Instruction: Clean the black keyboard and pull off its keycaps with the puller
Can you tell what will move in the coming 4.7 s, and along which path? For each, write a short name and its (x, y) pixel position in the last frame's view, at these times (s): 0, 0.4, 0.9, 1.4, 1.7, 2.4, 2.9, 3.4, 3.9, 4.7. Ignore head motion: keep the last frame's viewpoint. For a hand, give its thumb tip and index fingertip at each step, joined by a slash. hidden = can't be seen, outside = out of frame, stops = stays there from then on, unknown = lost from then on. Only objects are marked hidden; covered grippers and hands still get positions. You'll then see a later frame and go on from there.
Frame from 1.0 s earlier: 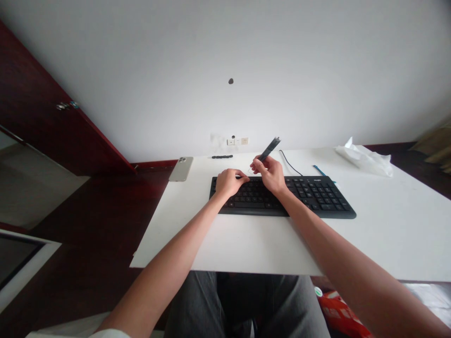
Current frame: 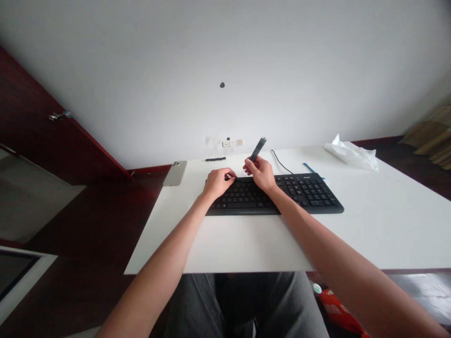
dark keycap puller tool: (257, 149) (256, 150) (256, 150) (256, 149) (256, 149) (265, 148) (266, 152) (254, 158) (253, 165) (265, 153)
small black keycap: (230, 177) (218, 171) (232, 162) (228, 158) stops
left hand: (233, 178)/(237, 177) (217, 172)/(220, 172) (230, 163)/(234, 163) (226, 157)/(232, 154) (227, 158)/(232, 154) (247, 185)/(244, 180) (247, 184)/(244, 181) (240, 180)/(242, 178) (248, 177)/(242, 178) (242, 176)/(242, 177)
right hand: (245, 159)/(246, 163) (246, 160)/(245, 164) (245, 160)/(245, 163) (246, 160)/(245, 163) (246, 160)/(245, 163) (249, 156)/(249, 156) (250, 163)/(252, 163) (244, 172)/(244, 172) (242, 176)/(241, 175) (252, 163)/(251, 166)

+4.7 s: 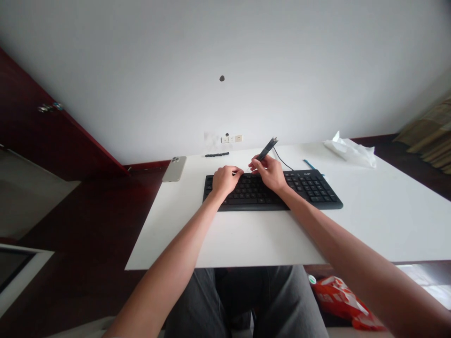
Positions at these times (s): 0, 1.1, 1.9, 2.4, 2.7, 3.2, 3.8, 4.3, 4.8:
dark keycap puller tool: (267, 149) (269, 149) (270, 147) (268, 147) (268, 147) (269, 146) (270, 149) (263, 151) (258, 157)
small black keycap: (238, 173) (218, 170) (238, 151) (236, 152) (235, 152) stops
left hand: (243, 172)/(243, 173) (219, 169)/(220, 170) (235, 154)/(239, 154) (229, 153)/(233, 153) (230, 154)/(233, 154) (230, 156)/(234, 151) (254, 181)/(251, 176) (245, 176)/(248, 176) (251, 174)/(247, 173)
right hand: (253, 159)/(253, 162) (256, 157)/(254, 161) (256, 157)/(255, 160) (256, 157)/(254, 160) (256, 157)/(255, 161) (256, 157)/(255, 161) (258, 157)/(256, 158) (251, 164)/(252, 166) (249, 169)/(248, 169)

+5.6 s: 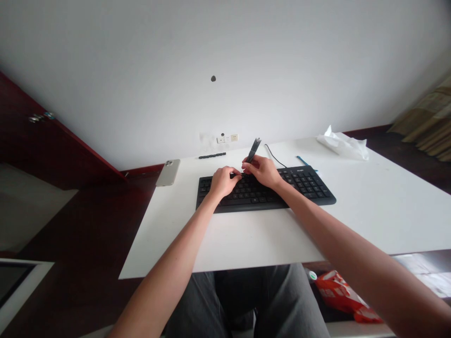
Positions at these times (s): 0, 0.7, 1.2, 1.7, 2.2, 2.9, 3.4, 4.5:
dark keycap puller tool: (253, 150) (246, 155) (247, 158) (266, 144) (274, 141) (267, 142) (267, 143) (252, 149)
left hand: (241, 176)/(242, 176) (243, 175)/(240, 174) (243, 174)/(241, 174) (240, 176)/(241, 177) (243, 149)/(247, 150) (214, 163)/(214, 169) (217, 165)/(213, 177) (252, 189)/(253, 176)
right hand: (243, 164)/(244, 164) (240, 169)/(239, 170) (240, 170)/(238, 170) (251, 155)/(249, 158) (259, 149)/(257, 153) (255, 151)/(253, 155) (253, 152)/(252, 155) (245, 163)/(247, 169)

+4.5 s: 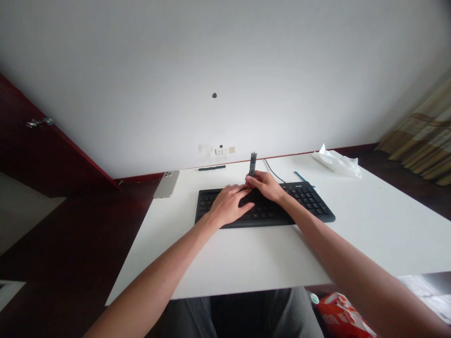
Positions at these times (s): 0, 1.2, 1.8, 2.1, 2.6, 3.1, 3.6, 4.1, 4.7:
dark keycap puller tool: (252, 164) (251, 166) (254, 166) (258, 163) (257, 166) (255, 164) (255, 165) (268, 160) (257, 162)
left hand: (253, 204)/(253, 190) (249, 191)/(249, 189) (247, 190)/(250, 187) (253, 190)/(251, 189) (247, 192)/(251, 183) (248, 192)/(251, 188) (247, 192)/(247, 183) (250, 193)/(250, 180) (249, 194)/(249, 188)
right hand: (246, 178)/(247, 184) (244, 178)/(246, 179) (246, 180)/(245, 181) (249, 174)/(252, 181) (246, 178)/(247, 180) (244, 178)/(250, 183) (245, 178)/(252, 185) (252, 172)/(251, 174) (248, 175)/(249, 180)

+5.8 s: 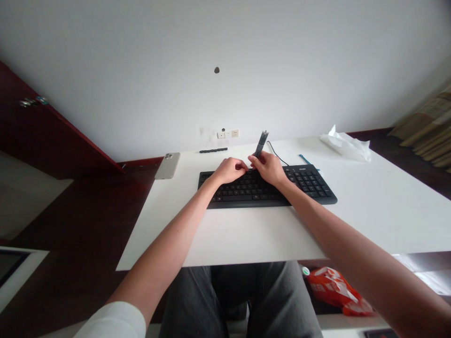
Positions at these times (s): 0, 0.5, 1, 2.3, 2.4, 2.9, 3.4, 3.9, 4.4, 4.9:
left hand: (244, 171)/(249, 172) (247, 170)/(249, 169) (255, 171)/(251, 169) (253, 173)/(250, 172) (252, 173)/(250, 172) (250, 172)/(249, 173) (245, 174)/(252, 177) (254, 170)/(249, 170) (255, 170)/(251, 171) (249, 172)/(249, 172)

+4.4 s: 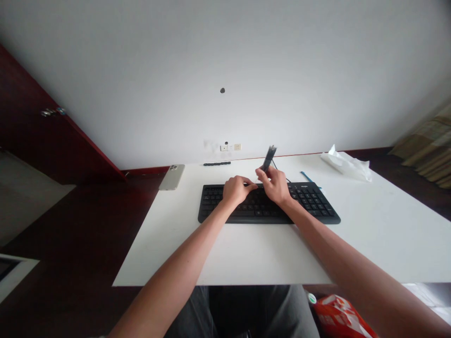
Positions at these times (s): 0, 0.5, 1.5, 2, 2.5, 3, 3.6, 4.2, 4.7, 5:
dark keycap puller tool: (268, 159) (266, 161) (260, 163) (264, 163) (258, 165) (260, 163) (257, 168) (256, 168) (265, 173) (267, 175)
left hand: (257, 185)/(254, 185) (252, 187)/(252, 186) stops
right hand: (257, 169)/(258, 176) (254, 172)/(254, 175) (251, 175)/(254, 181) (253, 173)/(256, 181) (250, 178)/(254, 186) (251, 174)/(255, 185) (250, 179)/(261, 188) (247, 173)/(249, 180) (251, 168)/(259, 183) (254, 169)/(260, 186)

